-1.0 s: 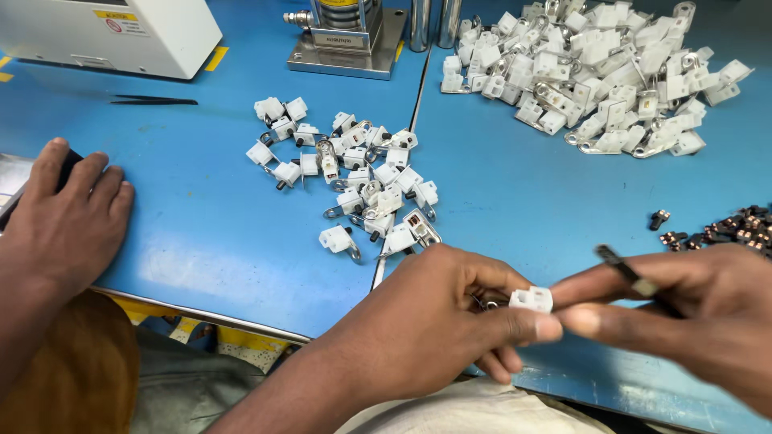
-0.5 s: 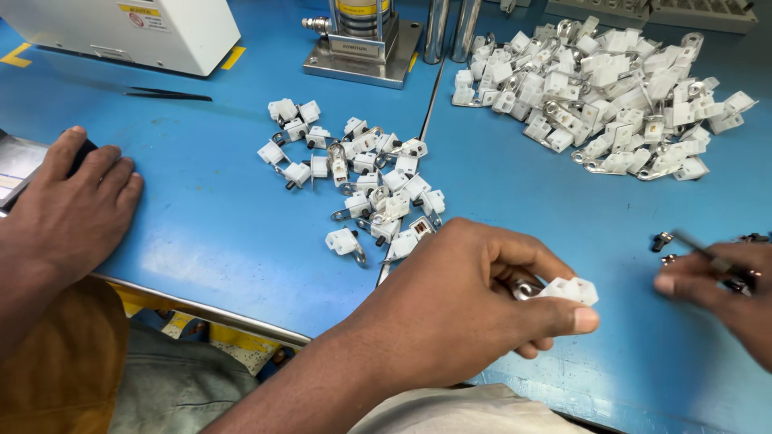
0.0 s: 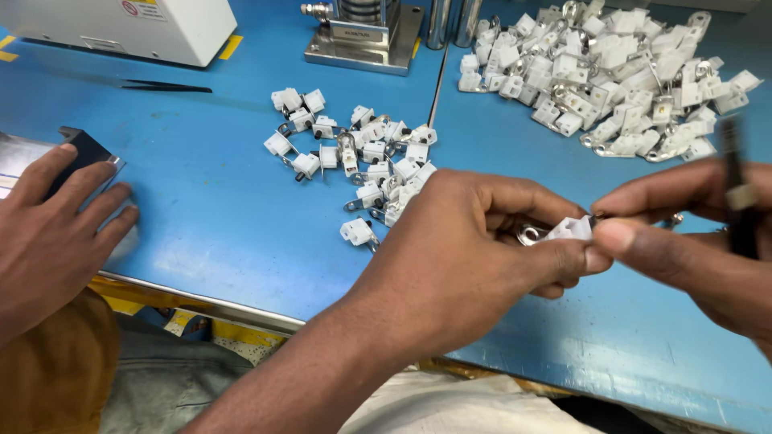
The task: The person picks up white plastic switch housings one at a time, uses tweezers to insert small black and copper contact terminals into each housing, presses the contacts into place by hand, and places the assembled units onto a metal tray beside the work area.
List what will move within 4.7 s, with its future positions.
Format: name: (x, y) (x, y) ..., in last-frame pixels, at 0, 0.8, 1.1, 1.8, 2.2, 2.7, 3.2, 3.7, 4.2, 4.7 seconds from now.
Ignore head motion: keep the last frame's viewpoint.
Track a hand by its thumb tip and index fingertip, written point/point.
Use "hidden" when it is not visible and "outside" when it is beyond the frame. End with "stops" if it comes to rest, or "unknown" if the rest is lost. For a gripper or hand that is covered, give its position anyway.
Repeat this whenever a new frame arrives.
black tweezers: (738, 193) (657, 224) (598, 131) (549, 91) (737, 211) (705, 223) (669, 235) (671, 168) hidden hidden
white switch housing with metal tab: (568, 233) (593, 241) (516, 195) (457, 210) stops
white switch housing with metal tab: hidden hidden hidden (503, 120) (518, 261) (576, 241) (546, 237) (583, 236) (485, 266) (461, 251)
white switch housing with metal tab: (470, 82) (470, 82) (470, 82) (470, 82) (470, 82) (470, 82) (470, 82) (470, 82) (470, 82) (464, 61)
black and copper contact terminal: hidden hidden hidden hidden (674, 250) (627, 190) (547, 231) (590, 231) hidden hidden
left hand: (606, 260)/(586, 240) (611, 272)/(599, 245) (543, 201)/(532, 204) (498, 224)/(483, 188) (572, 277)/(550, 249) (637, 272)/(605, 247) (591, 262)/(568, 245) (606, 281)/(580, 277) (520, 283)/(473, 276) (475, 231)/(442, 202)
right hand: (632, 227)/(638, 207) (688, 74)/(585, 134) (656, 100)/(607, 105) (514, 139)/(537, 136) (656, 232)/(678, 237) (662, 195)/(647, 182) (631, 236)/(621, 220) (739, 97)/(669, 90) (579, 123)/(564, 117) (468, 70)/(470, 47)

